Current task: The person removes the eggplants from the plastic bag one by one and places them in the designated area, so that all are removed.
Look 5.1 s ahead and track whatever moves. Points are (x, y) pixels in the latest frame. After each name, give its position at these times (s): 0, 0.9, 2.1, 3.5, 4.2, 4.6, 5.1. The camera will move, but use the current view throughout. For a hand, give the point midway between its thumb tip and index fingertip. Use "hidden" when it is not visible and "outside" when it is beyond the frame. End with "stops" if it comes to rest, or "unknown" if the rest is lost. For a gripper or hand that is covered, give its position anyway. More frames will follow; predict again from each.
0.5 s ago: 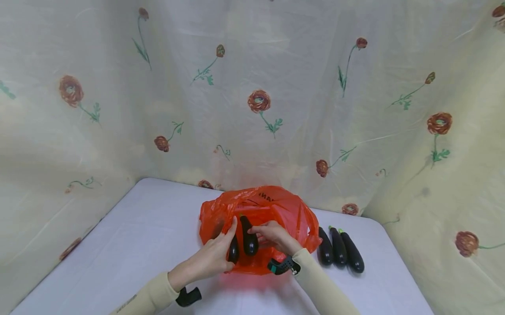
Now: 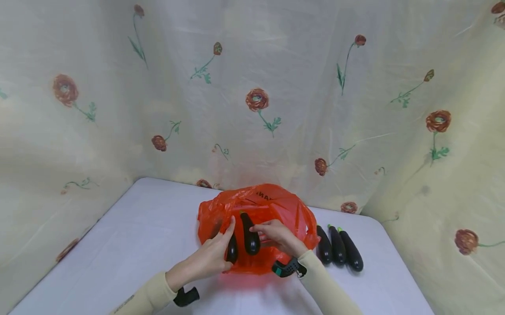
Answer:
dark purple eggplant: (251, 235) (261, 236) (267, 242) (312, 246) (342, 240) (357, 240) (369, 243)
right hand: (257, 224) (267, 228) (275, 232) (319, 234) (345, 232) (358, 233) (369, 237)

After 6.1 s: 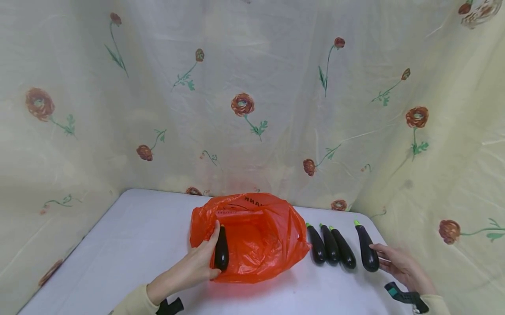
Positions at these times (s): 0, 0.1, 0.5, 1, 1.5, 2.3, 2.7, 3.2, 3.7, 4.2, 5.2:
dark purple eggplant: (367, 248) (367, 248) (366, 251) (364, 253) (361, 252) stops
right hand: (367, 241) (366, 241) (365, 244) (363, 245) (363, 244) (363, 245) (363, 245) (366, 241) (364, 238) (364, 232) (332, 220)

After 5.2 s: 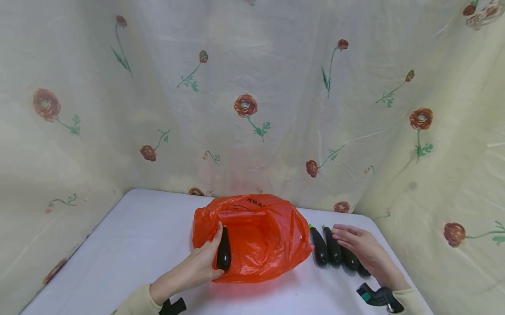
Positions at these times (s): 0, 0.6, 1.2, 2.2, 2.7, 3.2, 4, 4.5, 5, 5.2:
right hand: (334, 222) (315, 215) (290, 211) (258, 215) (252, 219) (244, 225) (235, 231) (233, 234) (230, 236) (229, 238)

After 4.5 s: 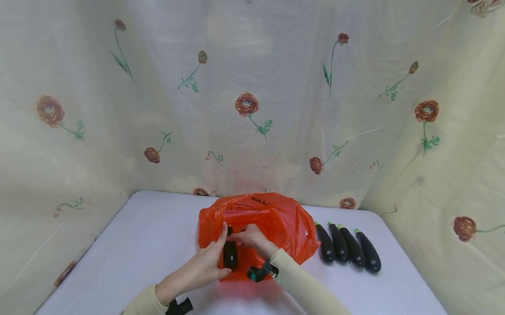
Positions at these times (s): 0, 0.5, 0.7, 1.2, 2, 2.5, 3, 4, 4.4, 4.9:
dark purple eggplant: (230, 250) (230, 250) (230, 250) (232, 249) (241, 245) (250, 245) (257, 244) (269, 254) (274, 259) (282, 264)
right hand: (237, 233) (235, 236) (234, 237) (237, 237) (246, 234) (254, 232) (261, 231) (273, 238) (278, 243) (285, 247)

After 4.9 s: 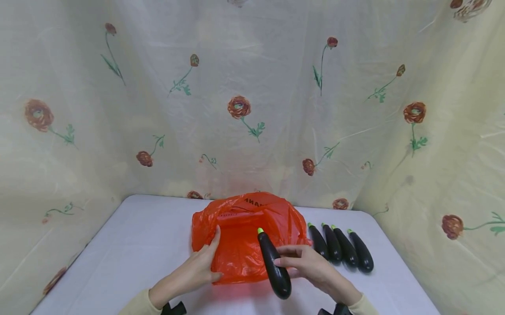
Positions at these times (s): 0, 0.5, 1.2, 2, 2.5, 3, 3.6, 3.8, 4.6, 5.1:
dark purple eggplant: (275, 265) (287, 268) (307, 275) (328, 284) (331, 287) (337, 291) (336, 293) stops
right hand: (278, 248) (290, 249) (309, 257) (330, 266) (334, 271) (337, 275) (336, 279) (337, 279) (338, 283) (339, 283)

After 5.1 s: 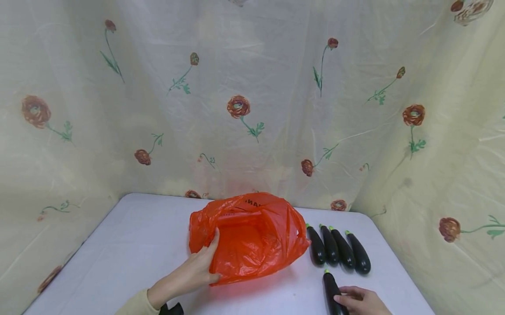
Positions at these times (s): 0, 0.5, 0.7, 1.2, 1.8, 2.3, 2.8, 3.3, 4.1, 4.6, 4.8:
right hand: (336, 284) (338, 282) (341, 281) (345, 274) (347, 264) (341, 258) (325, 253) (305, 246) (287, 238) (273, 234) (270, 230)

